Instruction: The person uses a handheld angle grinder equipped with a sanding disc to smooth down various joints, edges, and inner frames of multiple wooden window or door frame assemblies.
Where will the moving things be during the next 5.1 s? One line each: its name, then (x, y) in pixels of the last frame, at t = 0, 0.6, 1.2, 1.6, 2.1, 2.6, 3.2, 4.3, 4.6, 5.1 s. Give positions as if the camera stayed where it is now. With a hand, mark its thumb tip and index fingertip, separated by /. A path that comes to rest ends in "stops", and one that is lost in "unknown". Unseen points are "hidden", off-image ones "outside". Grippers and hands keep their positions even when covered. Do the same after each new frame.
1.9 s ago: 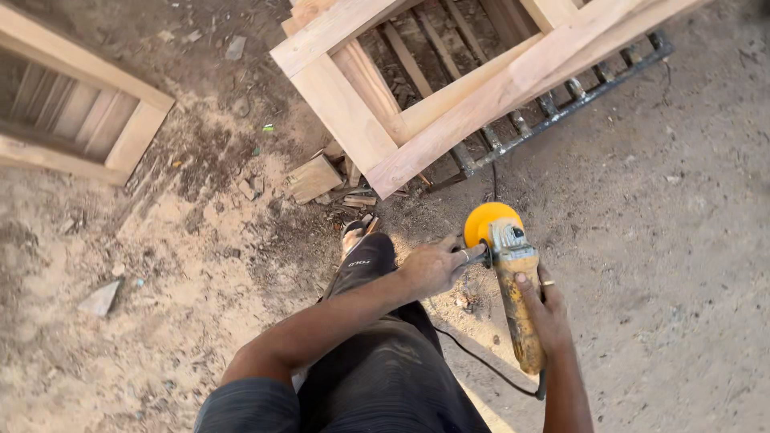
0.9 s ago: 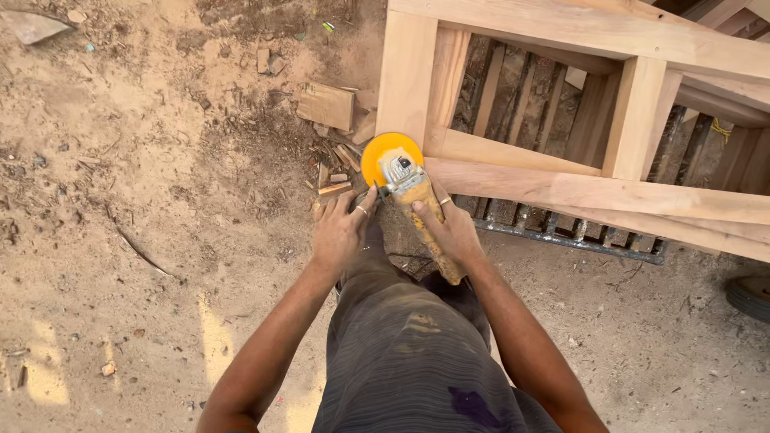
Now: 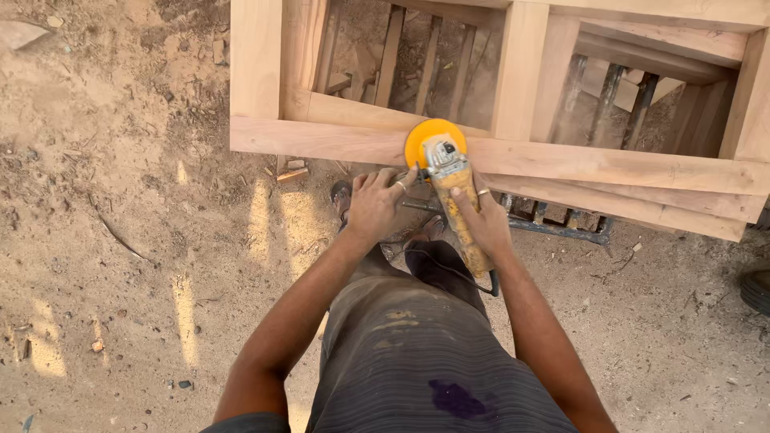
yellow angle grinder with sanding disc: (452, 186) (564, 213) (361, 164) (298, 136) (283, 161) (336, 164) (414, 174) (465, 186) (315, 176) (294, 116)
left hand: (402, 193)/(416, 169) (533, 182)/(560, 171) (315, 177)/(321, 150) (259, 157)/(256, 132) (253, 192)/(249, 170) (296, 192)/(301, 162) (364, 196)/(376, 160) (410, 186)/(431, 160) (279, 202)/(277, 177) (256, 142)/(259, 117)
right hand: (458, 189)/(476, 166) (581, 206)/(578, 192) (356, 163)/(377, 138) (288, 133)/(305, 112) (271, 160)/(297, 136) (327, 162)/(349, 132) (412, 174)/(433, 148) (466, 185)/(490, 168) (309, 177)/(328, 148) (286, 110)/(309, 88)

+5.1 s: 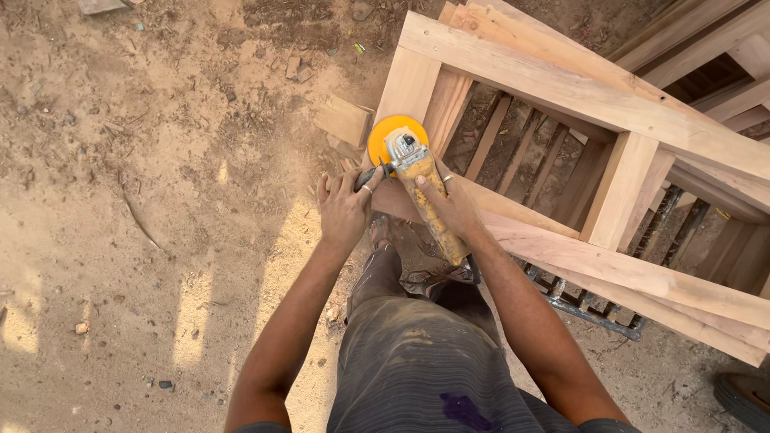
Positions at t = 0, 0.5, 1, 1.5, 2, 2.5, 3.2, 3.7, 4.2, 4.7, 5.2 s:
yellow angle grinder with sanding disc: (416, 180) (447, 107) (535, 127) (644, 176) (621, 160) (591, 203) (574, 297) (436, 256) (401, 282) (390, 274) (582, 327)
left hand: (368, 192)/(381, 171) (392, 101)/(411, 80) (484, 115)/(505, 93) (597, 142)/(634, 133) (562, 144)/(597, 128) (531, 189)/(563, 175) (514, 274)/(555, 264) (383, 254)/(396, 235) (355, 309)/(355, 287) (349, 333)/(350, 322) (535, 341)/(545, 321)
right hand: (421, 179)/(434, 156) (450, 95)/(470, 84) (550, 116)/(562, 111) (664, 165)/(668, 164) (646, 156)/(652, 144) (610, 202)/(616, 184) (585, 298)/(595, 282) (445, 266)/(456, 239) (406, 313)/(409, 258) (393, 287)/(379, 222) (564, 365)/(603, 305)

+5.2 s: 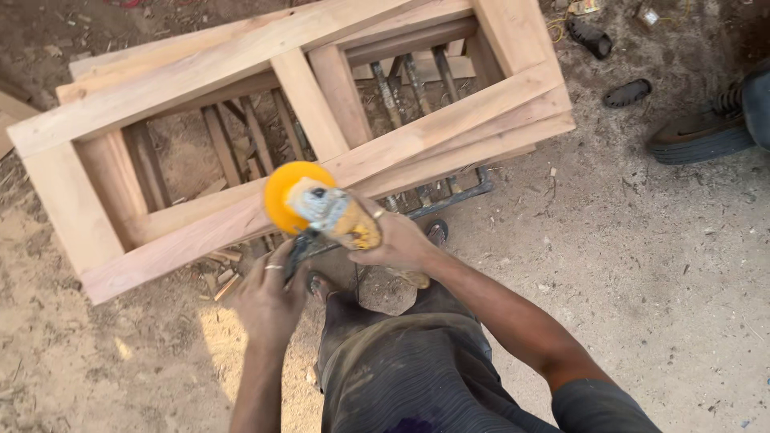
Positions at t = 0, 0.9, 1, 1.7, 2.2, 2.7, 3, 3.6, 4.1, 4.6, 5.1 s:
yellow angle grinder with sanding disc: (339, 219) (616, 244) (611, 238) (497, 164) (543, 144) (569, 165) (530, 128) (475, 34) (498, 27) (501, 52) (516, 105)
two-opening wooden frame with pinkish rail: (310, 105) (290, 109) (291, 113) (297, 101) stops
left hand: (309, 262)/(289, 242) (382, 180)/(380, 146) (381, 189)/(381, 155) (449, 189)/(452, 159) (494, 160)/(510, 134) (515, 178)/(538, 151) (480, 136)/(501, 113) (426, 38)/(446, 12) (445, 26)/(468, 9) (445, 59)/(473, 30) (464, 106)/(492, 81)
right hand: (349, 260)/(356, 186) (606, 244)/(626, 235) (599, 239)/(618, 230) (496, 188)/(507, 141) (546, 145)/(555, 124) (575, 171)/(588, 155) (539, 120)/(546, 111) (481, 21)/(493, 16) (503, 11)/(514, 8) (507, 40)/(514, 42) (523, 97)/(536, 91)

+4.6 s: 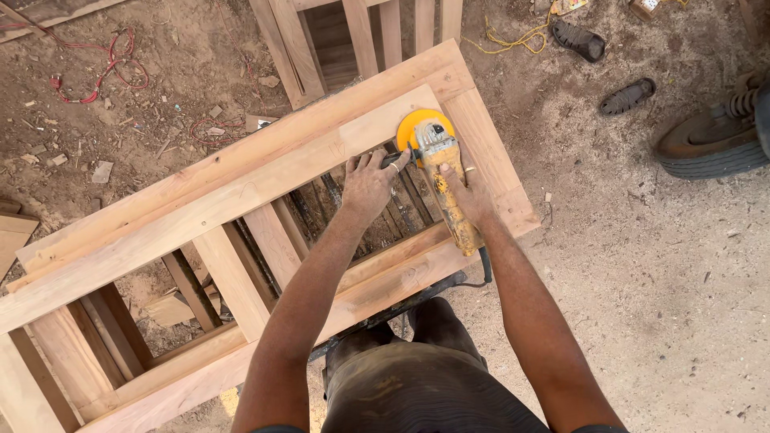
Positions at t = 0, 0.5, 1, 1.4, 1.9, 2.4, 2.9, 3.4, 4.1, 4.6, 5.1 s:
yellow angle grinder with sanding disc: (443, 172) (466, 228) (473, 292) (473, 338) (465, 270) (430, 162) (438, 172) (428, 191) (394, 163) (433, 168) (432, 199)
left hand: (384, 184)/(408, 152) (411, 232)/(437, 205) (420, 295)/(444, 271) (415, 342)/(446, 323) (413, 271)/(435, 247) (380, 156)/(399, 136) (381, 171)/(404, 146) (373, 192)/(397, 166) (336, 166)/(361, 143) (376, 167)/(402, 142) (374, 197)/(403, 174)
right hand: (444, 167)/(458, 151) (470, 227)/(489, 203) (475, 295)/(495, 267) (480, 343)/(496, 315) (468, 274)/(489, 248) (431, 157)/(445, 147) (437, 165)/(460, 147) (430, 188)/(454, 171) (394, 159)/(417, 138) (435, 163)/(455, 144) (434, 194)/(457, 177)

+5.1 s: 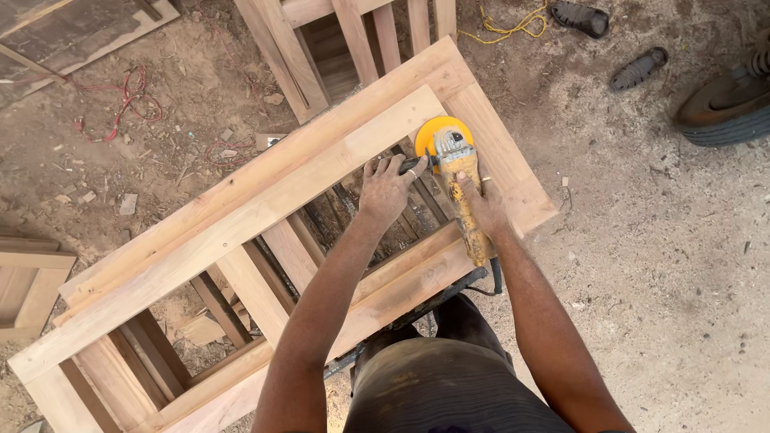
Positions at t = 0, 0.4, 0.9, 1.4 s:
yellow angle grinder with sanding disc: (458, 180) (466, 225) (471, 267) (481, 328)
left hand: (399, 186)/(426, 158) (409, 228)/(436, 204) (418, 278)/(438, 246) (425, 341)/(449, 317)
right hand: (460, 174)/(481, 156) (470, 223)/(489, 200) (475, 268)/(494, 242) (488, 336)/(502, 304)

